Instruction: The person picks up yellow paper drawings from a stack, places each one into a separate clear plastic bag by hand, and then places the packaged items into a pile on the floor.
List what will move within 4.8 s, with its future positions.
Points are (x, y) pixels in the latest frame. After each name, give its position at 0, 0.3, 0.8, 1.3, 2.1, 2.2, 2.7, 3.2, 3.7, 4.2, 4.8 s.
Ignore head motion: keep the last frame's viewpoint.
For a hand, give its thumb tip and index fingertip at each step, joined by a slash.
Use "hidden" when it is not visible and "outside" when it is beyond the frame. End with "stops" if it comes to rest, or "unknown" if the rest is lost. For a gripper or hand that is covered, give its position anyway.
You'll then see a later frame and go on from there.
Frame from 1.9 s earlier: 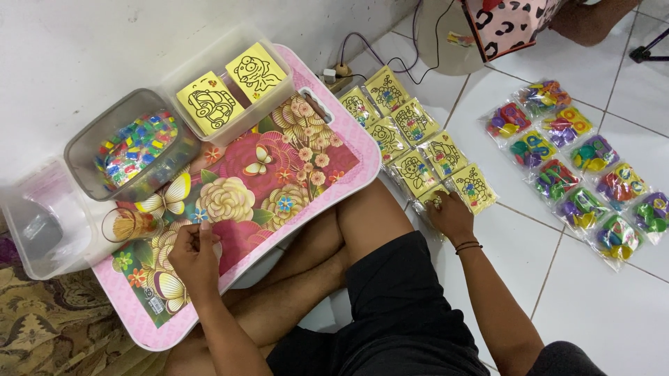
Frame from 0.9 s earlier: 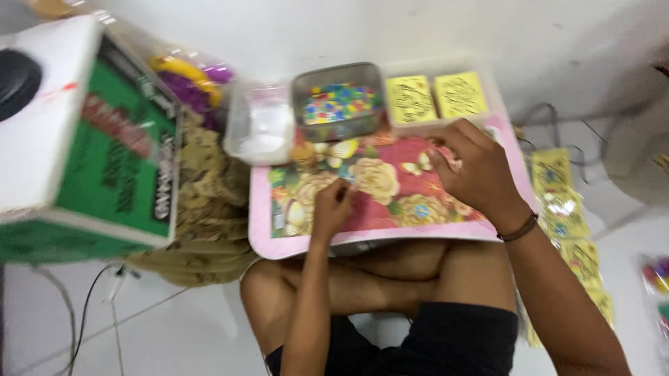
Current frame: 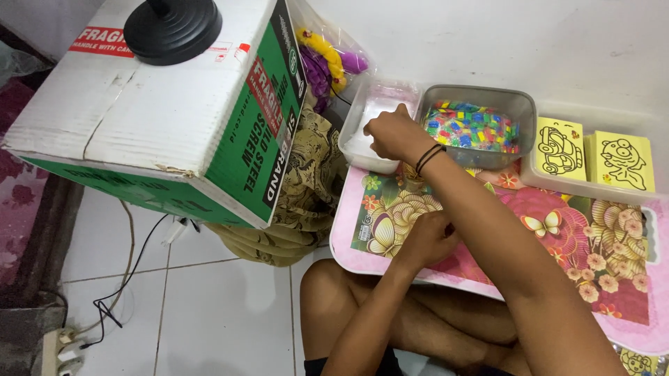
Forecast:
clear plastic bag: hidden (386, 118) (467, 170) (482, 242) (479, 271) (477, 277) (479, 269) (476, 262) (474, 249) stops
yellow car drawing card: (559, 149) (559, 149) (559, 149) (559, 149) (559, 149) (559, 149) (559, 149) (559, 149) (559, 149) (564, 148) (600, 143)
left hand: (461, 233)/(455, 234) (465, 232)/(459, 233) (463, 217)/(477, 224) (479, 216)/(472, 235) (489, 257)/(469, 259) (492, 256)/(470, 259) (487, 244)/(479, 251) (483, 249)/(470, 244) (474, 238)/(462, 236) (479, 234)/(467, 234) (479, 235)/(467, 234)
right hand: (375, 145)/(374, 137) (376, 145)/(372, 140) (522, 158)/(533, 147) (509, 262)/(519, 247) (503, 246)/(527, 214) (503, 247)/(527, 216) (509, 246)/(533, 219) (509, 247)/(514, 228) (561, 231)/(571, 223) (560, 168)/(593, 166) (610, 154)/(641, 129)

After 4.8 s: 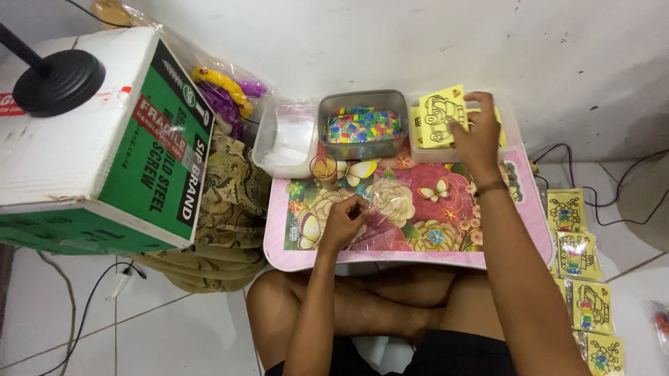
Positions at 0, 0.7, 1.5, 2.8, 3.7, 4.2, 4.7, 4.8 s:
clear plastic bag: (376, 221) (381, 228) (381, 241) (378, 240) (375, 198) (380, 204) (394, 202) (398, 203)
yellow car drawing card: (443, 116) (462, 178) (428, 197) (417, 209) (418, 205) (415, 208) (410, 201) (406, 202)
left hand: (377, 209)/(370, 211) (378, 217)/(371, 221) (382, 223)/(375, 228) (383, 221)/(383, 219) (332, 192)/(358, 184) (358, 201)/(346, 178) (374, 213)/(372, 198) (376, 213)/(374, 200)
right hand: (453, 123)/(465, 100) (461, 187)/(471, 178) (441, 199)/(447, 186) (429, 208)/(432, 199) (428, 214)/(431, 210) (421, 211)/(425, 200) (429, 203)/(433, 195) (429, 202)/(433, 193)

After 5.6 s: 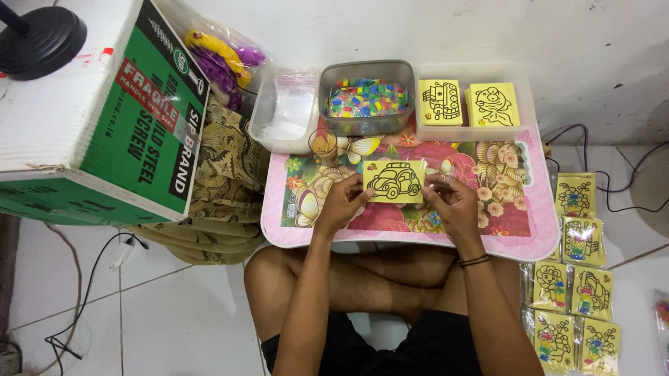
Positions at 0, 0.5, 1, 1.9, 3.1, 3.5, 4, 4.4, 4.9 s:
clear plastic bag: (403, 182) (400, 189) (393, 181) (374, 185) (384, 175) (386, 176) (386, 176) (381, 176) (379, 169)
yellow car drawing card: (394, 182) (389, 189) (382, 182) (372, 185) (374, 176) (373, 177) (373, 177) (371, 176) (368, 171)
thin wooden stick: hidden hidden hidden hidden (462, 147) (439, 167) (403, 174) hidden hidden
left hand: (375, 189)/(378, 184) (375, 195)/(380, 180) (366, 181)/(368, 172) (358, 180)/(362, 174) (361, 175)/(364, 167) (362, 173)/(366, 172) (362, 173)/(366, 173) (358, 173)/(363, 171) (353, 172)/(358, 169)
right hand: (421, 190)/(427, 177) (420, 190)/(421, 184) (444, 180)/(436, 184) (333, 158)/(327, 155) (469, 148)/(469, 140) (454, 167)/(452, 162) (406, 184)/(407, 172) (381, 186)/(385, 179) (429, 137)/(420, 151)

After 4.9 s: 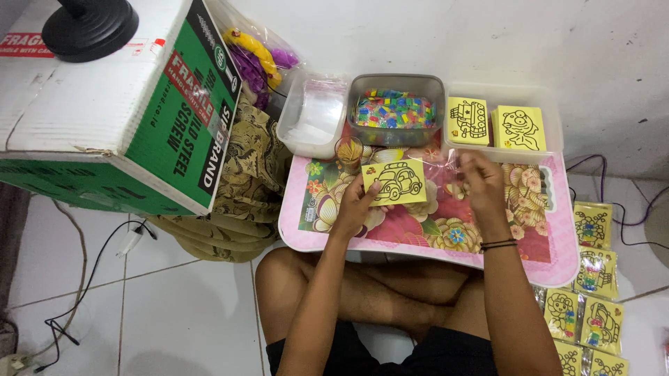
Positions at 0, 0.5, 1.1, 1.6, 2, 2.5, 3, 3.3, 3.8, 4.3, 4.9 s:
clear plastic bag: (406, 181) (407, 190) (408, 188) (412, 190) (413, 191) (412, 189) (409, 186) (414, 196) (412, 202) (416, 201) (420, 205)
yellow car drawing card: (394, 182) (400, 189) (399, 188) (401, 190) (400, 190) (400, 188) (398, 187) (405, 195) (404, 201) (408, 201) (413, 204)
small packet of colored pieces: hidden hidden (411, 113) (488, 155) (461, 186) (451, 187) (410, 186) (407, 191) (403, 190) stops
left hand: (380, 181)/(383, 178) (388, 184)/(391, 182) (387, 182)/(391, 181) (387, 184)/(390, 179) (389, 185)/(393, 182) (388, 184)/(389, 184) (390, 185)/(393, 181) (391, 191)/(395, 185) (391, 190)/(395, 191) (385, 190)/(386, 207) (395, 198)/(382, 214)
right hand: (462, 153)/(450, 167) (417, 126)/(410, 128) (411, 117)/(415, 128) (488, 154)/(500, 133) (472, 188)/(474, 179) (468, 187)/(469, 178) (427, 181)/(437, 175) (413, 195)/(422, 176) (407, 190)/(408, 190) (409, 187)/(412, 184) (415, 184)/(419, 185)

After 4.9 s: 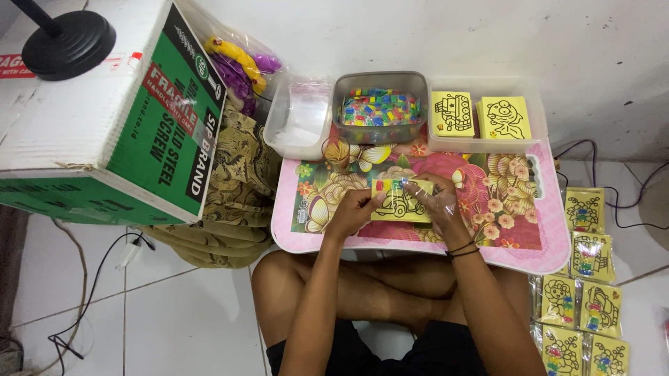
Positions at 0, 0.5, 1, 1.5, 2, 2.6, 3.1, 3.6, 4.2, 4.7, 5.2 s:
clear plastic bag: (409, 201) (399, 176) (403, 187) (393, 198) (392, 203) (394, 205) (398, 202) (392, 190) (395, 186) (413, 181) (566, 262)
yellow car drawing card: (401, 201) (394, 181) (402, 193) (394, 200) (392, 206) (395, 207) (399, 204) (392, 191) (396, 186) (413, 181) (566, 262)
small packet of colored pieces: (390, 187) (374, 177) (384, 199) (376, 210) (375, 214) (379, 216) (383, 214) (377, 203) (383, 199) (402, 194) (555, 274)
left hand: (383, 196)/(372, 212) (367, 182)/(366, 177) (372, 186)/(369, 175) (369, 187)/(369, 169) (366, 185)/(369, 175) (366, 182)/(371, 179) (373, 192)/(375, 188) (368, 188)/(369, 172) (370, 189)/(358, 163) stops
right hand: (402, 180)/(407, 181) (468, 164)/(451, 148) (417, 183)/(455, 149) (407, 185)/(406, 167) (405, 183)/(407, 175) (407, 181)/(409, 187) (411, 177)/(415, 184) (404, 189)/(412, 164) (408, 183)/(423, 159) (429, 176)/(434, 171) (597, 271)/(595, 253)

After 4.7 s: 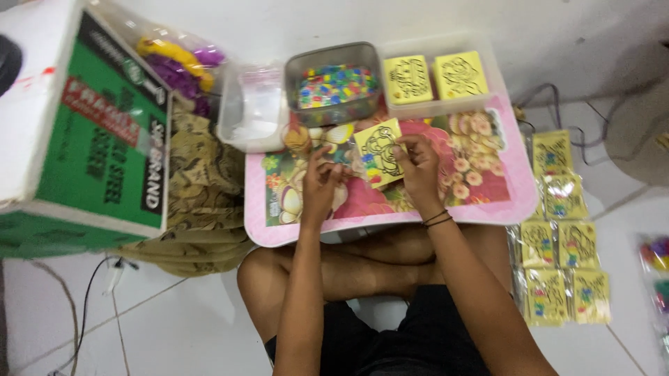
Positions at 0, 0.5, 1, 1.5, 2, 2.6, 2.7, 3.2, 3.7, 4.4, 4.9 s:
clear plastic bag: (380, 153) (538, 206) (599, 294) (594, 295) (594, 295) (594, 295) (594, 295) hidden hidden hidden hidden
yellow car drawing card: (380, 153) (538, 206) (599, 294) (594, 295) (594, 295) (594, 295) (594, 295) hidden hidden hidden hidden
small packet of colored pieces: (371, 167) (528, 219) (581, 302) (582, 302) (584, 303) hidden hidden hidden hidden hidden hidden
clear plastic bag: hidden hidden hidden hidden hidden hidden hidden hidden (245, 94) (289, 116) (347, 176)
left hand: (338, 165)/(329, 146) (335, 167)/(326, 145) (337, 168)/(328, 148) (339, 169)/(331, 149) (340, 168)/(335, 149) (334, 177)/(328, 160) (336, 177)/(331, 162) (338, 177)/(339, 173) (337, 175)/(334, 172) (311, 163)/(340, 152) (328, 162)/(336, 165)
right hand: (394, 145)/(399, 139) (566, 209)/(562, 192) (617, 301)/(619, 287) (549, 295)/(561, 292) (537, 292)/(541, 283) (559, 215)/(563, 195) (533, 172)/(530, 158) (253, 122)/(247, 114) (254, 122)/(254, 124) (316, 142)/(317, 142) (367, 214)/(369, 208)

